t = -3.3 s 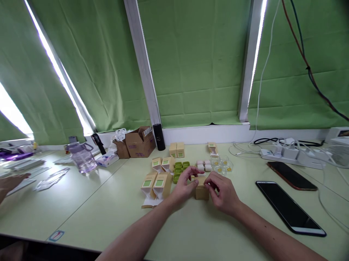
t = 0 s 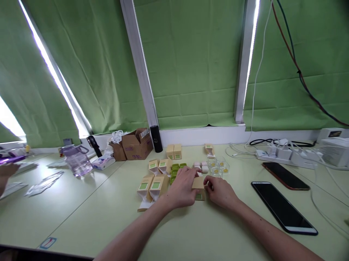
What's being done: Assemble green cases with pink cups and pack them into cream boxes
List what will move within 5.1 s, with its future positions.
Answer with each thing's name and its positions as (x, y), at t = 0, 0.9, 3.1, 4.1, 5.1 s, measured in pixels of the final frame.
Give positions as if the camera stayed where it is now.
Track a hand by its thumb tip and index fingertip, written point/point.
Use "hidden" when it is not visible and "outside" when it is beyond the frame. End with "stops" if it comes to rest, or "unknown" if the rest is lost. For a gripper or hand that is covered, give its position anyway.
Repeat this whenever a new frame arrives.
cream box with green label: (199, 188) (187, 154) (187, 150) stops
green plastic case: (173, 181) (173, 181) (173, 181) (175, 180) (190, 184)
left hand: (195, 192)/(201, 176) (188, 157)/(191, 148) (196, 148)/(194, 145) (173, 181)/(172, 183) (186, 190)/(187, 193)

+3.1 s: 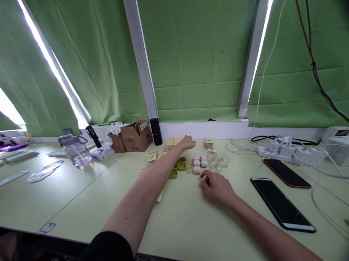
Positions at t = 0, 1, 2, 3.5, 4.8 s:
green plastic case: (173, 174) (173, 174) (189, 178) (197, 171) (195, 171)
left hand: (196, 142)/(194, 139) (170, 174)/(169, 176) (183, 183)/(185, 186) (190, 177)/(194, 168) (189, 169)/(190, 174)
right hand: (204, 184)/(202, 180) (204, 186)/(202, 183) (201, 184)/(198, 178) (201, 177)/(201, 166) (200, 177)/(196, 165)

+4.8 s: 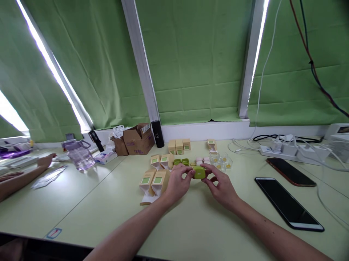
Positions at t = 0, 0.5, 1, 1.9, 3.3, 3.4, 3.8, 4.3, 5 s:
green plastic case: (199, 173) (201, 171) (199, 174) (188, 163) (193, 168) (194, 170) (196, 170) (196, 171) (199, 175)
small yellow plastic clip: hidden hidden hidden (192, 172) (201, 170) (204, 170) (206, 169) (204, 172) (203, 174)
left hand: (193, 170)/(194, 175) (191, 172)/(194, 170) (190, 176)/(199, 166) (190, 170)/(187, 158) (195, 176)/(193, 163) (196, 177)/(193, 163) (197, 179)/(195, 165) (197, 179)/(195, 165) (201, 183)/(202, 169)
right hand: (204, 178)/(200, 166) (204, 178)/(203, 167) (202, 180)/(201, 170) (204, 190)/(194, 179) (204, 170)/(203, 171) (206, 168)/(206, 172) (208, 166)/(210, 173) (203, 175)/(205, 171) (207, 175)/(202, 173)

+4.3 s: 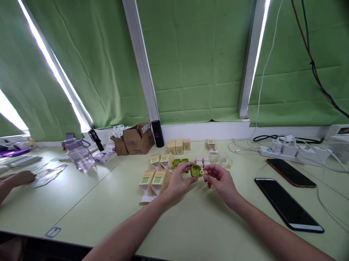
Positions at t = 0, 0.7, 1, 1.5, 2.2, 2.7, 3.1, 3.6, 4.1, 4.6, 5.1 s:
green plastic case: (196, 171) (198, 175) (199, 176) (199, 177) (199, 178) (198, 174) (201, 172) stops
small yellow plastic clip: (204, 173) (202, 174) (202, 176) hidden hidden (199, 174) stops
left hand: (197, 179)/(195, 165) (200, 183)/(201, 169) (201, 184)/(202, 170) (202, 185)/(203, 171) (203, 186)/(203, 171) (200, 181)/(199, 167) (197, 176)/(197, 167) (200, 173)/(199, 173) stops
right hand: (203, 175)/(204, 172) (207, 175)/(202, 173) (206, 176)/(201, 175) (206, 176)/(202, 178) (205, 177)/(201, 180) (206, 180)/(199, 166) (206, 178)/(202, 165) (207, 178)/(202, 167) stops

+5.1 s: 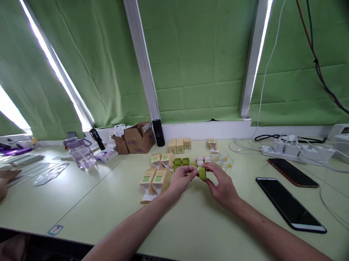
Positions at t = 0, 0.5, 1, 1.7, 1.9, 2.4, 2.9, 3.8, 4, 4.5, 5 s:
left hand: (201, 171)/(198, 174) (200, 171)/(198, 174) (196, 168)/(195, 171) (199, 179)/(199, 165) (198, 179)/(200, 166) (198, 178)/(200, 166) (198, 178)/(200, 166) (199, 177)/(200, 166) (199, 177)/(199, 164) (194, 176)/(198, 165) (200, 180)/(203, 169)
right hand: (207, 177)/(202, 167) (207, 177)/(203, 167) (207, 176)/(203, 165) (207, 178)/(200, 172) (207, 178)/(199, 172) (206, 178)/(198, 172) (206, 178)/(198, 172) (206, 178)/(197, 171) (206, 178)/(198, 171) (209, 169)/(207, 173) (208, 170)/(207, 179)

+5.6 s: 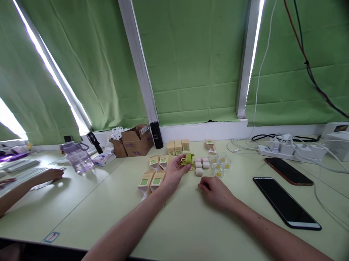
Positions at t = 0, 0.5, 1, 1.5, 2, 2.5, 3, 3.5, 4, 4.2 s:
green plastic case: (189, 159) (188, 161) (188, 162) (186, 161) (190, 165) (191, 166) (191, 167) (194, 170) (196, 172) (196, 172)
small yellow plastic clip: (183, 161) hidden hidden hidden hidden hidden hidden (189, 170) stops
pale pink cup: (199, 172) (199, 172) (198, 170) (204, 162) (203, 166) (205, 167) (204, 166) (200, 170) (201, 172) (201, 173)
left hand: (191, 165)/(188, 156) (191, 167)/(188, 157) (192, 169)/(186, 158) (190, 167)/(184, 157) (194, 172)/(188, 160) (194, 174)/(189, 161) (193, 174)/(189, 161) (195, 178)/(194, 164) stops
right hand: (202, 185)/(203, 192) (203, 181)/(201, 180) (201, 174)/(199, 171) (206, 161)/(205, 163) (206, 167)/(204, 163) (204, 170)/(205, 164) (203, 168)/(203, 162) (200, 170)/(200, 168) (200, 170)/(199, 172) (200, 170)/(199, 173)

